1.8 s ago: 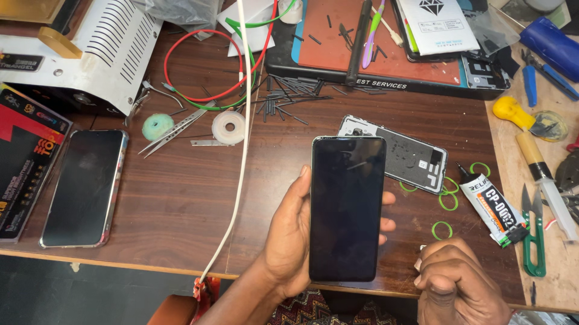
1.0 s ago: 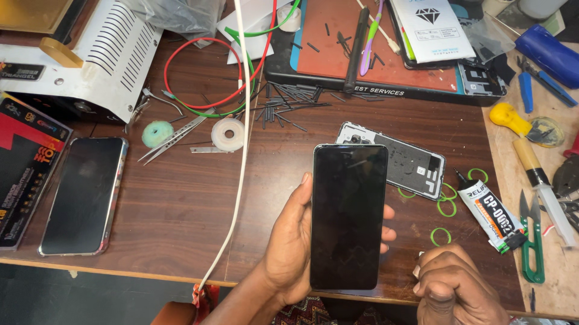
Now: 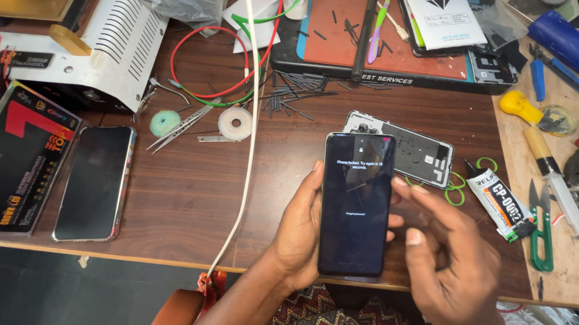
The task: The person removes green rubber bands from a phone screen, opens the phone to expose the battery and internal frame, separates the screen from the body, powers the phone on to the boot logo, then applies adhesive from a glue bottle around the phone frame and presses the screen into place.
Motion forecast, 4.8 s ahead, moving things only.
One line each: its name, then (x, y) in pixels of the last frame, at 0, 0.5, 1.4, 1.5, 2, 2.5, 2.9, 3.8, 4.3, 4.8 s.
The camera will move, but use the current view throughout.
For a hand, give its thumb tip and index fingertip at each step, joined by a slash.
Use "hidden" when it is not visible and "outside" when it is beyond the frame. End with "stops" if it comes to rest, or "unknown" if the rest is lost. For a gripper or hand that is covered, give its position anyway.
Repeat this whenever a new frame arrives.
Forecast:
light green smartphone with black screen: (356, 205) (355, 204) (357, 206) (356, 205) (353, 203) (350, 203) (347, 205) (348, 224) (356, 228) (347, 229)
white glue tube with black nozzle: (499, 204) (499, 204) (499, 204) (499, 204) (499, 204) (499, 204) (499, 204) (497, 200) (513, 202) hidden
left hand: (315, 159)/(385, 178) (315, 160)/(382, 174) (317, 163)/(383, 177) (317, 163)/(381, 177) (311, 161)/(379, 176) (309, 161)/(378, 174) (301, 162)/(369, 170) (302, 196)/(356, 176) (305, 197)/(365, 182) (291, 181)/(362, 176)
right hand: (416, 235)/(416, 205) (401, 248)/(390, 225) (393, 246)/(386, 207) (387, 248)/(380, 209) (402, 277)/(387, 247) (389, 299)/(382, 281) (463, 283)/(442, 257) (488, 203)/(509, 193) (501, 209)/(521, 200) unknown

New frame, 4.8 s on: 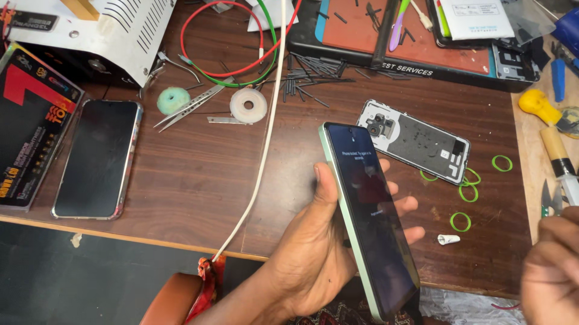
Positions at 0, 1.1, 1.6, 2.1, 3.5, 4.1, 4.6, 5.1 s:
light green smartphone with black screen: (371, 219) (378, 226) (380, 225) (380, 226) (402, 248) (404, 254) stops
white glue tube with black nozzle: hidden (433, 250) (436, 248) (438, 253) (537, 189) stops
left hand: (316, 166)/(385, 166) (349, 215)/(386, 186) (347, 215)/(389, 188) (349, 210)/(388, 187) (366, 216)/(423, 228) (374, 221)/(429, 240) (372, 220)/(426, 249) (376, 220)/(425, 243)

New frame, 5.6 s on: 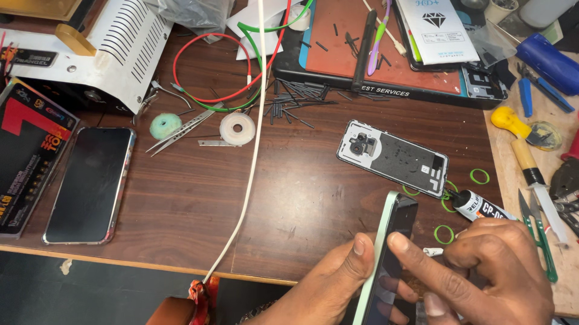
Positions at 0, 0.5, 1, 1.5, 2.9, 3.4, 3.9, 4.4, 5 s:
light green smartphone with black screen: (385, 268) (381, 267) (384, 272) (385, 274) (387, 282) (383, 275) (380, 279) (381, 275) (376, 279)
left hand: (355, 233)/(406, 257) (352, 233)/(400, 264) (359, 237)/(406, 258) (362, 238)/(411, 259) (370, 249)/(403, 249) (363, 246)/(401, 256) (361, 244)/(395, 257) (361, 247)/(396, 254) (357, 240)/(396, 268)
right hand: (417, 282)/(400, 245) (444, 304)/(433, 244) (418, 284)/(401, 248) (423, 289)/(404, 259) (402, 320)/(417, 226) (419, 270)/(415, 250) (389, 296)/(407, 246) (389, 308)/(403, 261) (378, 297)/(386, 258)

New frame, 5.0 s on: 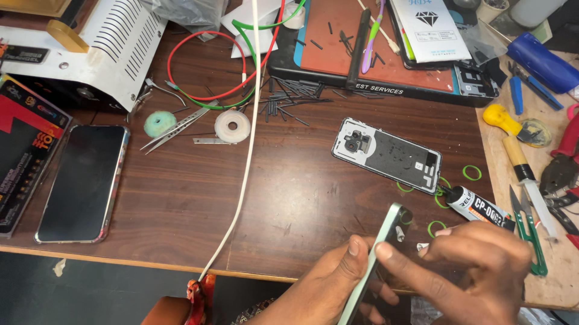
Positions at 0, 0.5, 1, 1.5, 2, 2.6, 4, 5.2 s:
light green smartphone with black screen: (371, 274) (372, 276) (370, 276) (370, 274) (366, 268) (362, 264) (385, 278) (384, 283)
left hand: (351, 235)/(390, 263) (354, 240)/(392, 270) (353, 241)/(392, 265) (349, 241)/(386, 260) (347, 234)/(385, 253) (342, 229)/(388, 245) (338, 223)/(420, 239) (346, 237)/(382, 256)
right hand: (372, 291)/(380, 252) (363, 282)/(366, 256) (382, 292)/(383, 259) (396, 288)/(393, 238) (388, 300)/(382, 257) (377, 303)/(365, 262) (474, 296)/(488, 297) (424, 309)/(407, 232)

